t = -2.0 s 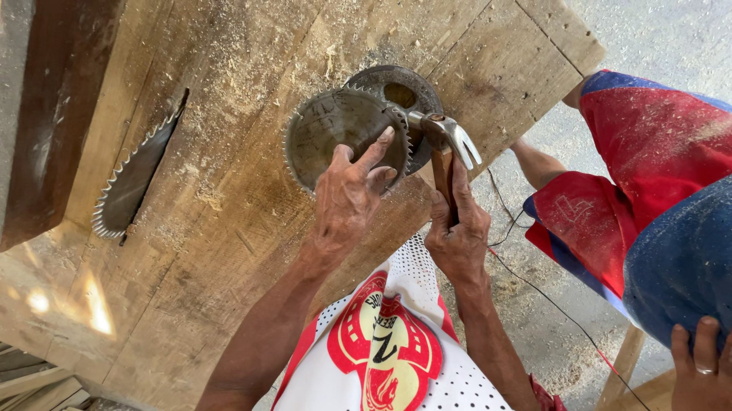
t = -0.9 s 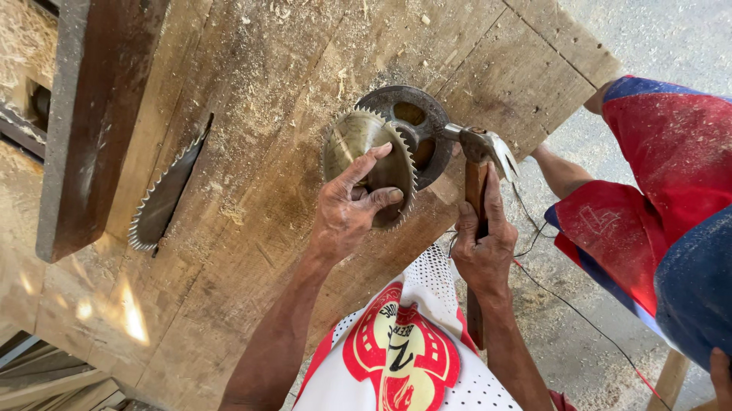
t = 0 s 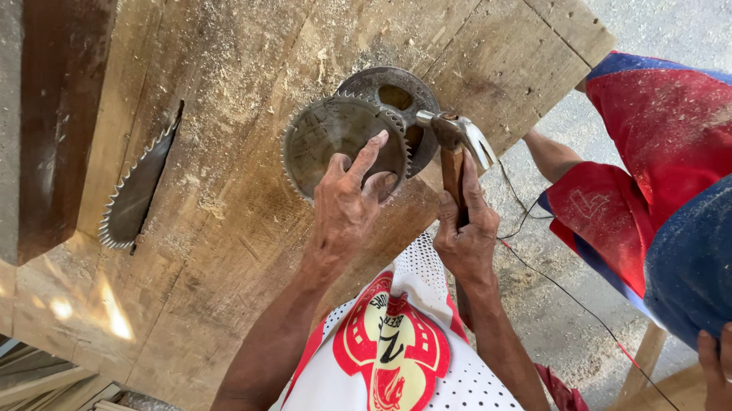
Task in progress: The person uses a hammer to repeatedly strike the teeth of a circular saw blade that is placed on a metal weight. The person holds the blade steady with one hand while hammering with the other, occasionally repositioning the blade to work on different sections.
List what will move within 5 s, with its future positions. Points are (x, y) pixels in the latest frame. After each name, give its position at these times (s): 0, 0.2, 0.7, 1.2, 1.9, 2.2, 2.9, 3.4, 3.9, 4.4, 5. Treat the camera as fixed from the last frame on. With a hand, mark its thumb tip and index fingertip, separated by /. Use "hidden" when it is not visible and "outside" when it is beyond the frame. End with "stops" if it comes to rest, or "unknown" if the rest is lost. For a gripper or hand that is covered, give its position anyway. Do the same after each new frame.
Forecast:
left hand: (394, 181)/(387, 137) (392, 181)/(388, 136) (390, 179)/(386, 136) (387, 181)/(384, 138) (395, 189)/(385, 137) (393, 190)/(386, 138) (390, 187)/(382, 136) (388, 194)/(383, 139) stops
right hand: (443, 193)/(470, 155) (442, 194)/(467, 157) (438, 195)/(462, 158) (449, 191)/(478, 157) (443, 195)/(471, 157) (435, 192)/(457, 154) (444, 193)/(468, 158) (441, 193)/(469, 155) (435, 192)/(457, 154) (438, 193)/(455, 158) (439, 194)/(465, 158)

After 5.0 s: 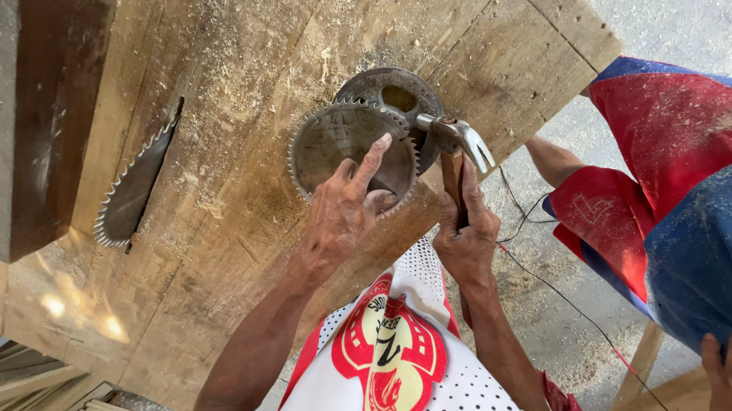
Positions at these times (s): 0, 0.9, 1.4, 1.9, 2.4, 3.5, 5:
claw hammer with wooden handle: (453, 178) (445, 175) (454, 178) (443, 166) (458, 174) (452, 166) (449, 169)
right hand: (441, 197)/(469, 161) (438, 193)/(459, 155) (443, 188)/(471, 151) (412, 179)/(459, 135) (446, 190)/(475, 152) (424, 181)/(464, 141) (437, 181)/(462, 145)

